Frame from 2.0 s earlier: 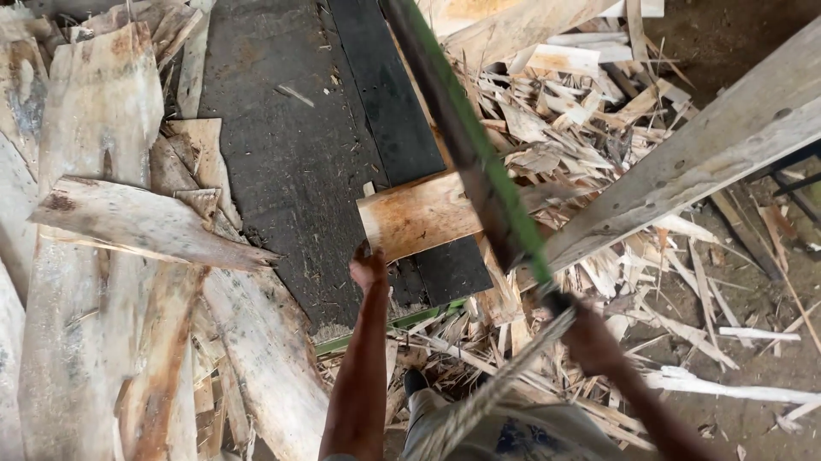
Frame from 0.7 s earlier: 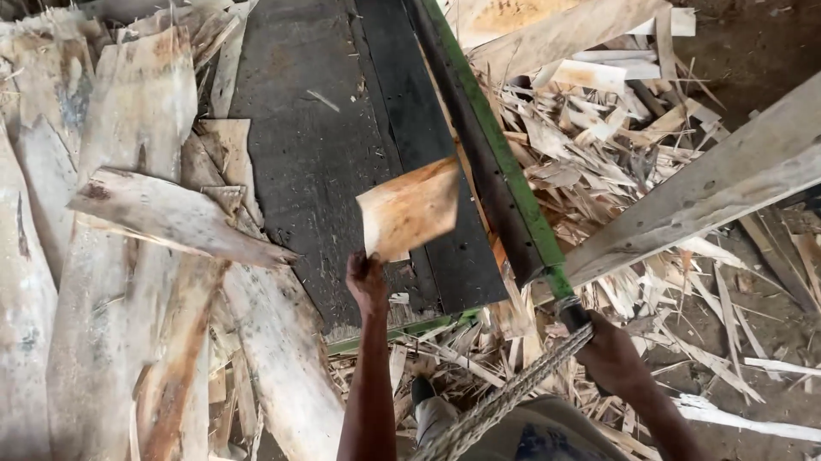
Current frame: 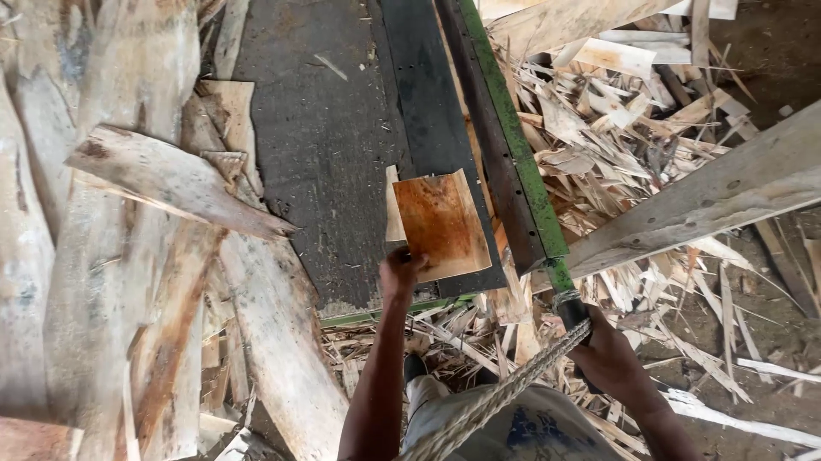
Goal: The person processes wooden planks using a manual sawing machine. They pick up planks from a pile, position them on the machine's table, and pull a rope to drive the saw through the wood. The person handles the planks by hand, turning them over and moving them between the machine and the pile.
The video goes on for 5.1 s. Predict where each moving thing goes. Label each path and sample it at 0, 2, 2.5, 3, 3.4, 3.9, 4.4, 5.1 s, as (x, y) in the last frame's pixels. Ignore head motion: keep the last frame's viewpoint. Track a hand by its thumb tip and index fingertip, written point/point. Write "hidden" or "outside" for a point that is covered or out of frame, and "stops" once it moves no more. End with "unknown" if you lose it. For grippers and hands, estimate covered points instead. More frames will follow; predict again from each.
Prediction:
braided rope: (500, 394) hidden outside outside outside outside (537, 393) (537, 393)
short orange-brown veneer piece: (440, 227) outside stops
long pale speckled veneer sheet: (276, 327) (252, 298) (326, 304) (357, 262) (376, 239) (372, 232) (409, 210) (347, 249)
left hand: (421, 253)/(410, 244) (261, 397)/(231, 407) (318, 393)/(291, 369) (378, 371)/(366, 353) (415, 348)/(421, 350) (392, 317)/(386, 321) (391, 327)/(393, 307) (292, 404)/(297, 400)

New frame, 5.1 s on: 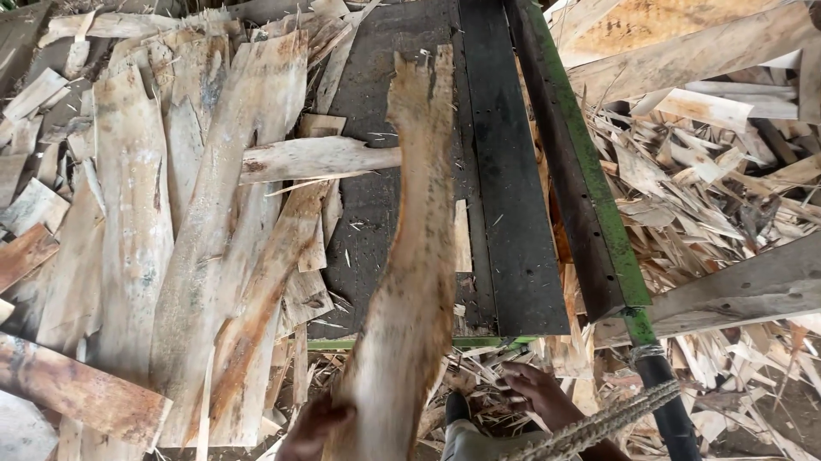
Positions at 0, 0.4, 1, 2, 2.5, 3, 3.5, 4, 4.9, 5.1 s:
green cutter blade lever: (584, 179) (584, 179) (584, 179) (573, 172) (561, 189) (569, 169) (547, 183) (566, 170) stops
braided rope: (597, 426) (597, 426) (597, 426) (587, 378) (573, 396) (603, 363) (554, 392) (571, 394) (547, 408) (542, 409)
long pale speckled veneer sheet: (413, 269) (408, 275) (394, 258) (316, 264) (345, 273) (352, 257) (332, 266) (370, 204) (477, 240) (456, 217)
right hand: (511, 376)/(503, 367) (415, 312)/(419, 310) (378, 305)/(375, 304) (644, 382)/(633, 348) (605, 382)/(629, 358) (645, 368)/(655, 345) (585, 380)/(600, 361) (630, 381)/(636, 365) (621, 380)/(626, 364) (621, 380)/(628, 367)

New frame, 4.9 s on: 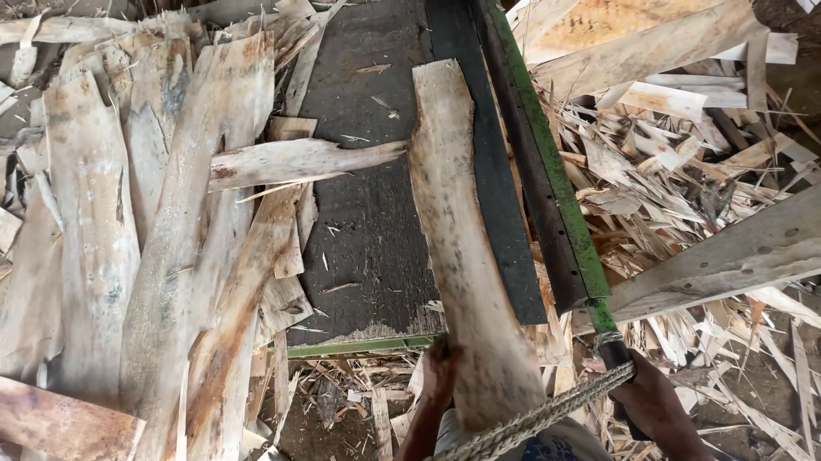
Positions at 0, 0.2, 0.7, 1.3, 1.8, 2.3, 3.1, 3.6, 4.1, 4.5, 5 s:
green cutter blade lever: (545, 173) (547, 172) (541, 176) (539, 170) (536, 170) (544, 171) (532, 166) (537, 170) (524, 174) (536, 165) (529, 159)
braided rope: (539, 416) (529, 416) (504, 420) (485, 437) (493, 427) (522, 425) (528, 425) (588, 425) (535, 421) (517, 419) (445, 415)
long pale speckled veneer sheet: (459, 243) (438, 222) (456, 227) (457, 219) (461, 223) (477, 239) (481, 182) (479, 180) (465, 176) (462, 198) (449, 201)
left hand: (462, 352)/(461, 337) (427, 313)/(427, 298) (483, 337)/(448, 313) (465, 352)/(449, 317) (456, 348)/(443, 327) (475, 372)/(454, 337) (479, 296)/(464, 261) (481, 292)/(453, 264) (467, 298)/(449, 264) (453, 318)/(417, 291) (485, 319)/(462, 283)
right hand: (604, 377)/(607, 360) (603, 376)/(609, 363) (597, 375)/(604, 360) (601, 377)/(603, 358) (593, 374)/(600, 355) (603, 375)/(605, 355) (600, 372)/(608, 338) (607, 359)/(618, 336) (580, 369)/(592, 353) (597, 370)/(607, 351) (587, 372)/(596, 354)

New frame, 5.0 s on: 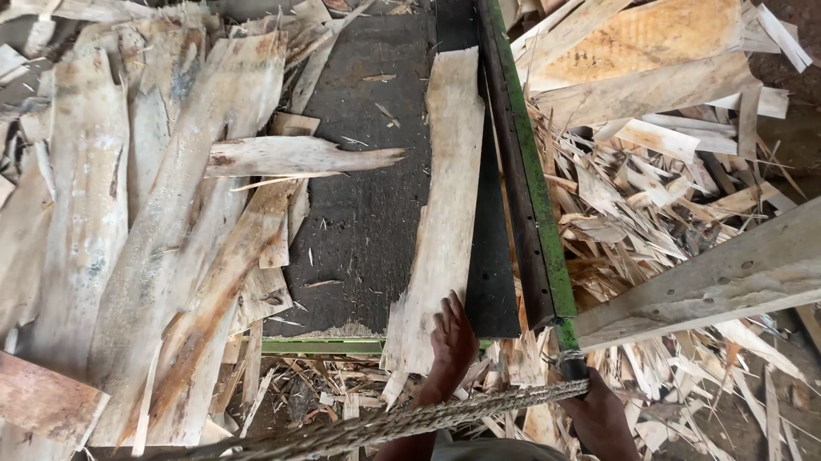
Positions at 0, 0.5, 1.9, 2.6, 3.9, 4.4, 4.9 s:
green cutter blade lever: (526, 179) (534, 186) (528, 193) (518, 206) (514, 179) stops
braided rope: (417, 420) (378, 418) (433, 430) (438, 440) (315, 281) hidden hidden
long pale speckled veneer sheet: (445, 211) (446, 185) (475, 216) (480, 205) (323, 204) (108, 296) outside
left hand: (467, 330)/(449, 293) (421, 281)/(423, 264) (466, 329)/(448, 287) (470, 317)/(451, 280) (363, 332)/(363, 323) (147, 381)/(147, 370) outside
right hand: (560, 392)/(571, 376) (553, 393)/(572, 376) (560, 385)/(574, 366) (539, 402)/(553, 386) (588, 394)/(575, 377) unknown

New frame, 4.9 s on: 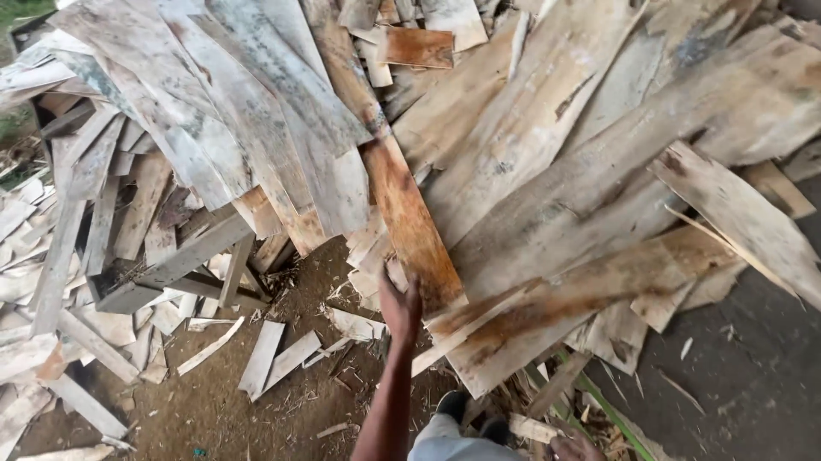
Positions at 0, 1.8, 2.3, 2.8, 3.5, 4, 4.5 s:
pale veneer piece with pointed tip: (750, 224) (750, 224) (750, 224) (750, 224) (750, 224) (811, 260) (812, 268)
long orange-brown veneer strip: (385, 166) (405, 125) (370, 66) stops
left hand: (415, 266)/(378, 254) (378, 132)/(360, 118) (424, 255)/(418, 231) (505, 321)/(511, 285) (486, 327)/(482, 292) (471, 328)/(469, 294) (470, 329)/(467, 301)

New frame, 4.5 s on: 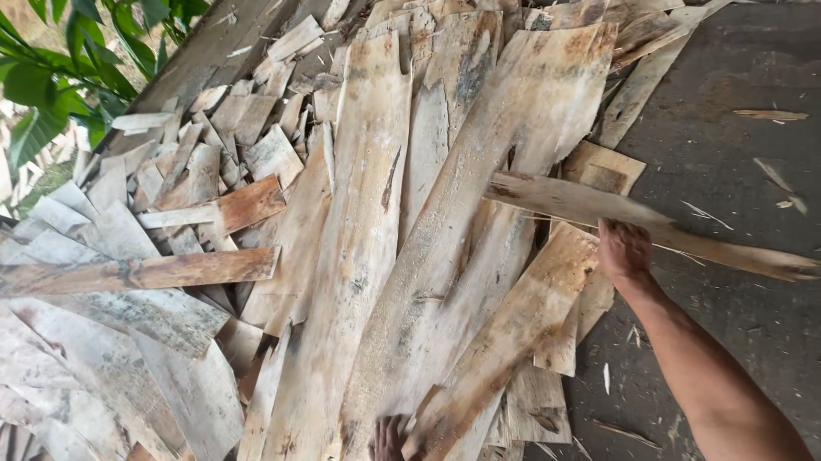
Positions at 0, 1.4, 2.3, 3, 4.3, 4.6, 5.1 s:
pale veneer piece with pointed tip: (622, 220) hidden outside outside (775, 427) (791, 422) (792, 421)
right hand: (606, 235)/(609, 229) outside outside outside outside outside outside

